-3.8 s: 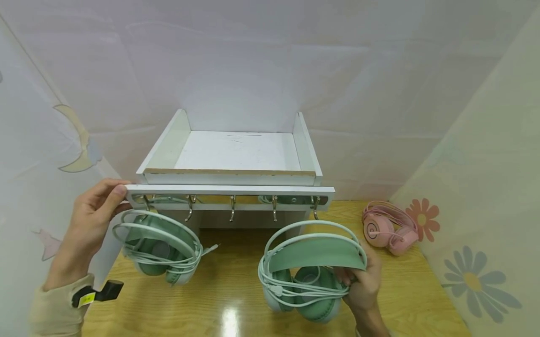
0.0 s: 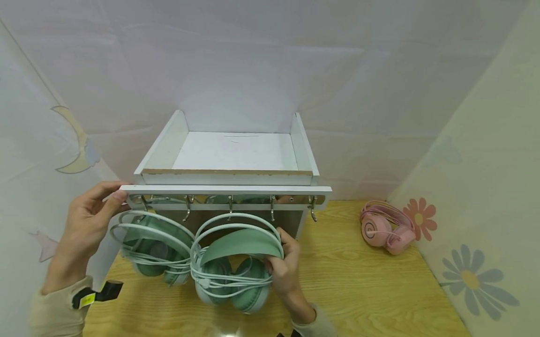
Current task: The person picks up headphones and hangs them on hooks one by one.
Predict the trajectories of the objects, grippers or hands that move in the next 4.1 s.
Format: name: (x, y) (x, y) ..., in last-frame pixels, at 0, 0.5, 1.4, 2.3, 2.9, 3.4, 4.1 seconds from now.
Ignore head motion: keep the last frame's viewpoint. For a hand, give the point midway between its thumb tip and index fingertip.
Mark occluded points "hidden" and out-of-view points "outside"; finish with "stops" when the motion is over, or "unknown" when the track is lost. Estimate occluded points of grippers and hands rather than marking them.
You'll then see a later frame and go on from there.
mint green headphones: (236, 263) (238, 259) (241, 251) (242, 246) stops
right hand: (271, 252) (271, 249) (267, 240) (268, 233) (277, 233) (290, 236) (325, 235)

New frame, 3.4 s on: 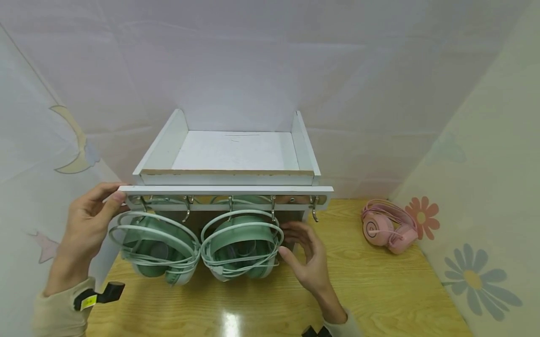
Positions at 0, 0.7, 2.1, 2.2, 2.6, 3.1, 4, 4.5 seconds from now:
right hand: (291, 236) (327, 235) (384, 219) (388, 218) (393, 213) (402, 209) (420, 210) (427, 213)

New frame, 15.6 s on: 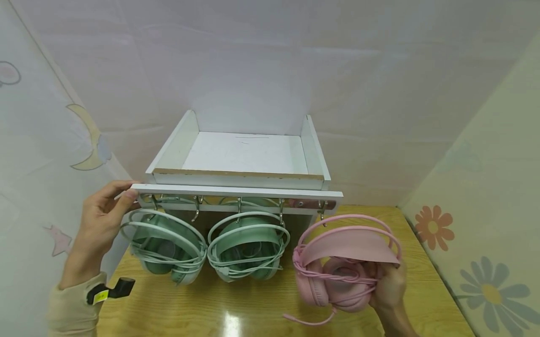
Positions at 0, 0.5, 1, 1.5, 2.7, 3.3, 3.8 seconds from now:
pink headphones: hidden (340, 265) (335, 266) (329, 265) (326, 263) (324, 258) hidden

